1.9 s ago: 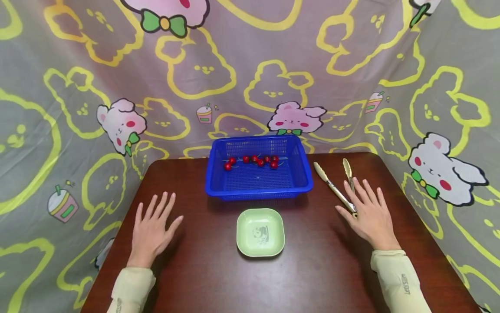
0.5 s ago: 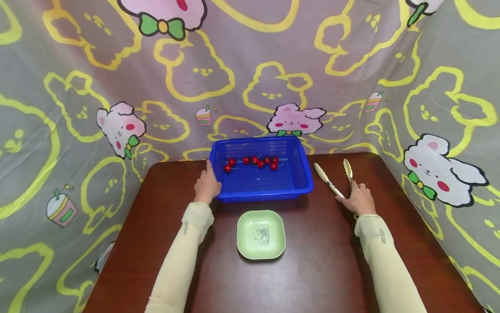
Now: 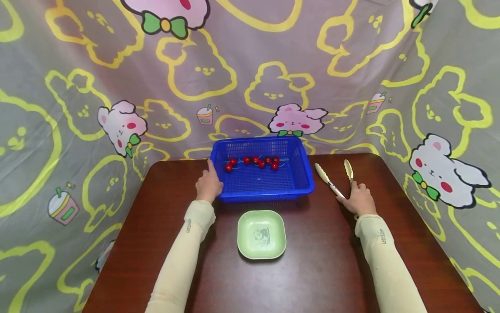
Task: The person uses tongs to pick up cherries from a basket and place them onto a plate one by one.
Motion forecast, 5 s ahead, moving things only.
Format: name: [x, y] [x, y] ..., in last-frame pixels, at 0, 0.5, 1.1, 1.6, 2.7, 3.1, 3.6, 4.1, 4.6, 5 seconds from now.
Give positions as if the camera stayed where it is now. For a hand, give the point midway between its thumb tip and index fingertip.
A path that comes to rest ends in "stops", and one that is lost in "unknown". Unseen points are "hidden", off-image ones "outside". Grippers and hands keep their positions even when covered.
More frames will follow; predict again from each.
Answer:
metal tongs with cream tips: [342, 184] [346, 181] [347, 169] [322, 161] [287, 164] [286, 167] stops
right hand: [347, 191] [353, 187] [356, 175] [332, 168] [296, 169] [293, 174] stops

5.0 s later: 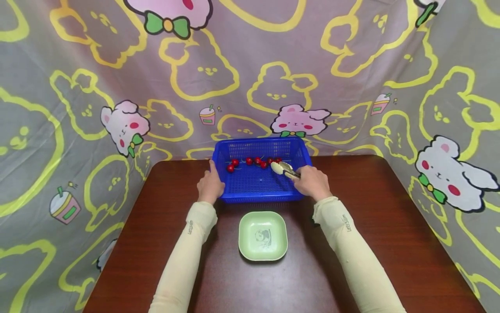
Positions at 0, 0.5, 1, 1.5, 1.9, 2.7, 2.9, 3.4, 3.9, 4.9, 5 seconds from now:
metal tongs with cream tips: [289, 171] [291, 171] [293, 177] [291, 194] [285, 210] [277, 231] [276, 232] [276, 234] [275, 233] [283, 221] [284, 214]
red cherry: [277, 163] [273, 159] [271, 161] [264, 176] [254, 190] [249, 218] [250, 219] stops
right hand: [295, 179] [299, 178] [303, 185] [303, 202] [298, 218] [287, 237] [286, 239] [286, 241] [285, 240] [294, 227] [296, 220]

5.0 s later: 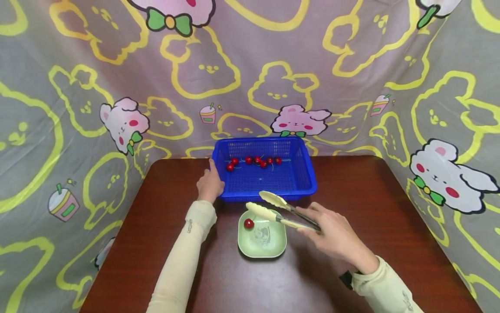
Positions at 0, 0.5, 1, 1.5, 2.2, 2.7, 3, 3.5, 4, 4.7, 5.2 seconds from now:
metal tongs with cream tips: [284, 214] [291, 173] [291, 162] [289, 164] [287, 167] [287, 167] [287, 167] [287, 164] [286, 163] [288, 168] [289, 182]
dark red cherry: [278, 160] [278, 160] [278, 160] [278, 160] [278, 160] [279, 160] [279, 159] [276, 155] [273, 151] [271, 154] [267, 166]
right hand: [297, 220] [302, 181] [298, 167] [296, 170] [296, 175] [296, 176] [296, 176] [294, 171] [293, 169] [296, 174] [299, 191]

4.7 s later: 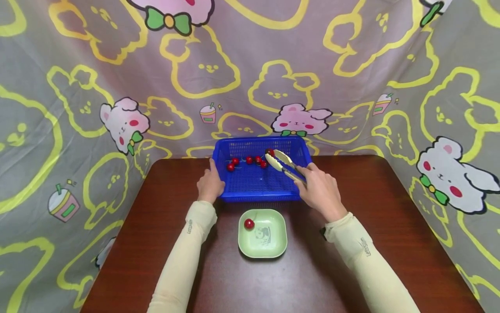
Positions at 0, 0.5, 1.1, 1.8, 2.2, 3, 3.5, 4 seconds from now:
metal tongs with cream tips: [287, 168] [288, 183] [292, 215] [288, 230] [287, 233] [287, 232] [293, 207] [297, 178]
dark red cherry: [270, 154] [266, 166] [260, 194] [260, 215] [261, 220] [262, 227] stops
right hand: [296, 174] [299, 191] [304, 225] [299, 239] [297, 241] [296, 240] [304, 216] [308, 188]

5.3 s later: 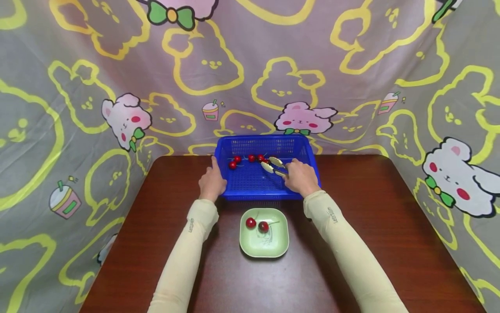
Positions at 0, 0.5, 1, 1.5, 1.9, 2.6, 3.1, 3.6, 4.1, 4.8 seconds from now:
metal tongs with cream tips: [279, 169] [279, 168] [280, 166] [283, 167] [289, 175] [302, 204] [301, 227] stops
red cherry: [266, 161] [266, 160] [264, 157] [266, 156] [269, 161] [272, 185] [271, 209] [271, 218] [273, 218] [273, 221]
right hand: [286, 174] [286, 174] [287, 172] [292, 173] [299, 182] [314, 216] [313, 236] [308, 240] stops

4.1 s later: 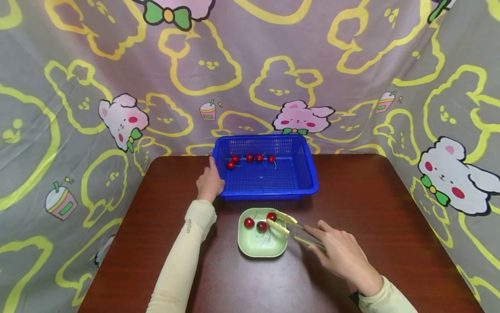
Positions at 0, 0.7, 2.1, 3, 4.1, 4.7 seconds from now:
metal tongs with cream tips: [295, 231] [296, 228] [286, 162] [282, 165] [283, 164] [285, 161]
right hand: [306, 239] [306, 236] [293, 169] stops

